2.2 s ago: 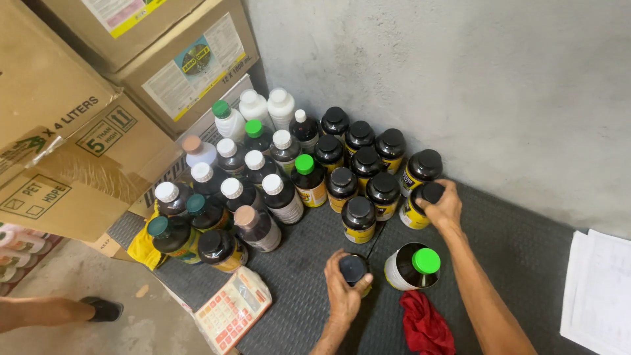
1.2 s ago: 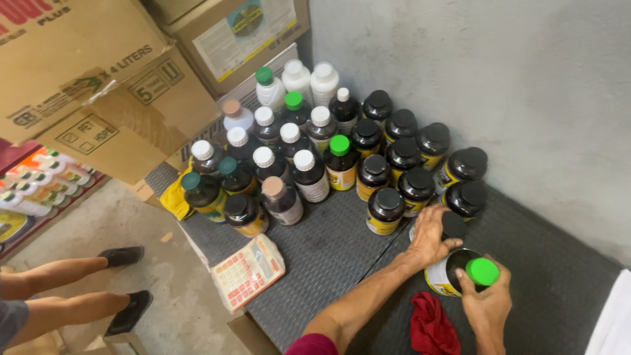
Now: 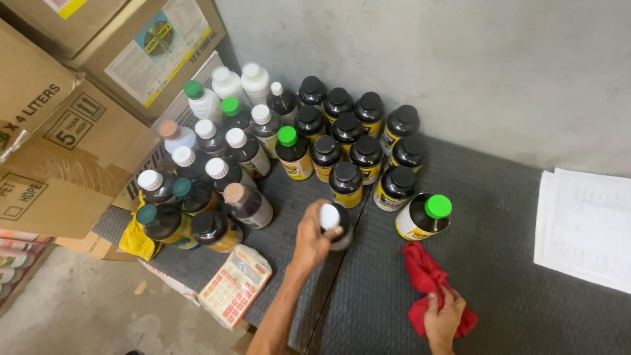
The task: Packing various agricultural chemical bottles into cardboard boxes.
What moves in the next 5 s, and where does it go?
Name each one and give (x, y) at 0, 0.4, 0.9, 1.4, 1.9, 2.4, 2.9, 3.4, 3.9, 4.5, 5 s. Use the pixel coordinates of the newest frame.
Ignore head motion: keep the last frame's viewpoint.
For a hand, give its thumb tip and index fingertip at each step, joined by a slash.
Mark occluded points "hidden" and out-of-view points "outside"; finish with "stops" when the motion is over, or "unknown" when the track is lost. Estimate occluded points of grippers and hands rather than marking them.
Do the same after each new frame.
red cloth: (434, 289) (412, 282) (386, 266) (391, 265) (418, 282) (440, 319) stops
white-capped dark bottle with white label: (334, 225) (379, 261) (360, 270) (374, 263) (378, 260) (370, 259) (386, 267) stops
dark bottle with pink cap: (247, 205) (247, 205) (247, 205) (247, 205) (247, 205) (245, 203) (266, 202) (307, 181) (309, 189) stops
white-capped dark bottle with red-lettered label: (228, 177) (228, 177) (228, 177) (228, 177) (228, 177) (228, 177) (228, 177) (228, 177) (227, 178) (316, 239) (384, 216)
left hand: (338, 229)/(326, 204) (384, 275)/(378, 243) (370, 279)/(350, 251) (385, 273)/(372, 243) (387, 271)/(373, 242) (260, 209)/(224, 206) (278, 200)/(253, 192) (320, 179)/(295, 167) (232, 173)/(204, 159) (321, 238)/(305, 215) (389, 222)/(384, 195)
right hand: (434, 295)/(445, 284) (425, 284)/(428, 273) (390, 260)/(388, 250) (384, 259)/(385, 246) (418, 262)/(424, 249) (363, 259)/(386, 237) (383, 267)/(405, 246) (385, 267)/(408, 245) (381, 274)/(413, 251) (385, 274)/(410, 255) (381, 272)/(404, 251)

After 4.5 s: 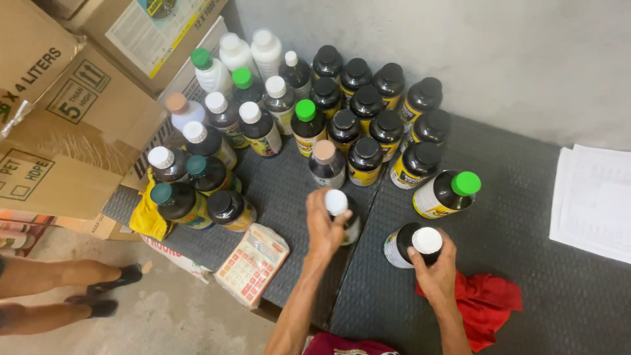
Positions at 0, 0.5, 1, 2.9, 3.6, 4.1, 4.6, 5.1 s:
white-capped dark bottle with white label: (412, 246) (421, 245) (417, 246) outside outside hidden hidden hidden
white-capped dark bottle with red-lettered label: (341, 216) (409, 192) (396, 195) stops
left hand: (348, 214)/(331, 190) (418, 198)/(414, 170) (382, 237)/(388, 239) unknown
right hand: (411, 250)/(437, 231) (408, 248)/(432, 228) (408, 249)/(432, 229) outside outside unknown

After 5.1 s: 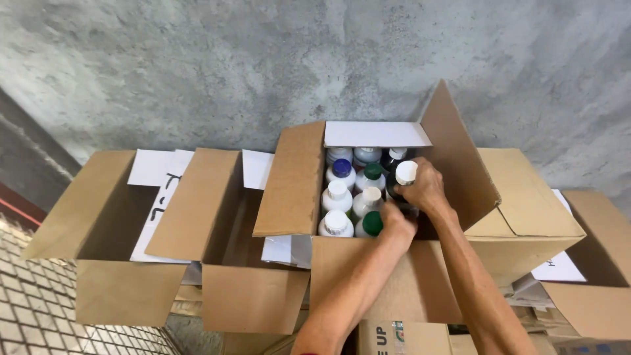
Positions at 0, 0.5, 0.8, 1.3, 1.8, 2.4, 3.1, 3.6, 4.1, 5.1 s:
left hand: (392, 195)/(405, 188) (406, 178)/(418, 174) (404, 174)/(413, 171) (390, 221)/(389, 208) outside/(310, 352) outside unknown
right hand: (395, 188)/(412, 164) (401, 195)/(409, 174) (401, 189)/(410, 166) (398, 222)/(393, 205) outside/(323, 347) outside unknown

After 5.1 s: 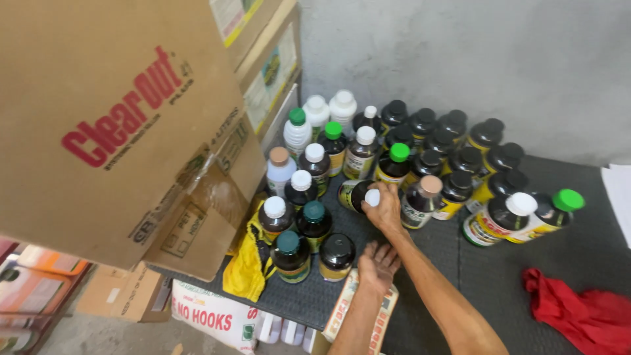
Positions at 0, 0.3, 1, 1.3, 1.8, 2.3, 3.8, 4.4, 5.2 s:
red cloth: (582, 318) (582, 318) (582, 318) (603, 319) (578, 296) (596, 280) outside hidden hidden
white-capped dark bottle with yellow-green label: (359, 196) (423, 246) (558, 299) (564, 293) (552, 294) (559, 291) outside hidden hidden
left hand: (372, 246)/(379, 241) (431, 269)/(399, 241) (575, 311)/(545, 272) (583, 316)/(562, 274) (568, 307)/(554, 273) (570, 304)/(553, 271) outside unknown
right hand: (364, 203)/(372, 185) (434, 246)/(444, 228) (562, 303)/(565, 283) (579, 301)/(581, 280) (605, 307)/(611, 293) (612, 287)/(618, 272) outside unknown

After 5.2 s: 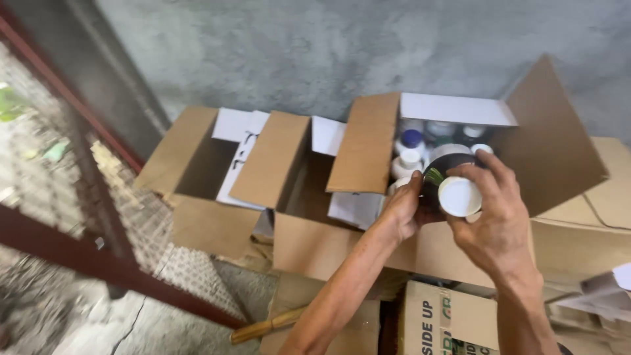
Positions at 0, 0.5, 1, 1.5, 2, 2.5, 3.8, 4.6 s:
white-capped dark bottle with yellow-green label: (452, 180) (490, 177) (482, 177) (486, 182) (486, 182) (486, 182) (486, 182) hidden
cardboard box with white flaps, holding bottles: (449, 177) (449, 177) (449, 177) (449, 177) (451, 173) (455, 161) stops
left hand: (417, 172)/(444, 183) (482, 184)/(490, 181) (480, 168)/(487, 170) (406, 207)/(405, 195) (395, 213)/(404, 209) (483, 201)/(471, 166) (393, 162)/(379, 151) (445, 190)/(436, 163)
right hand: (449, 208)/(459, 172) (492, 178)/(509, 156) (473, 184)/(481, 172) (494, 198)/(499, 183) (570, 186)/(608, 166) (590, 187)/(595, 178) (431, 128)/(440, 105) (444, 200)/(443, 178)

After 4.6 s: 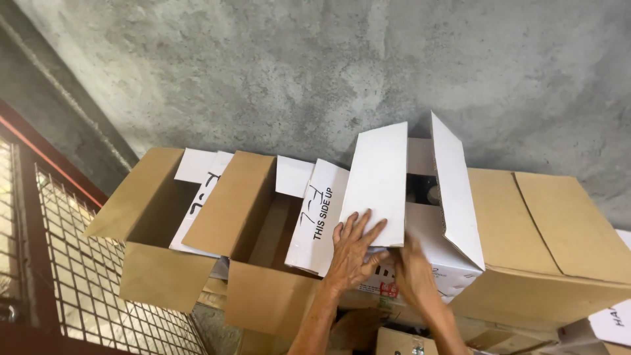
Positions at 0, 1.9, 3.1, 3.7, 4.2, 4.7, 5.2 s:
left hand: (390, 253)/(383, 220) outside unknown

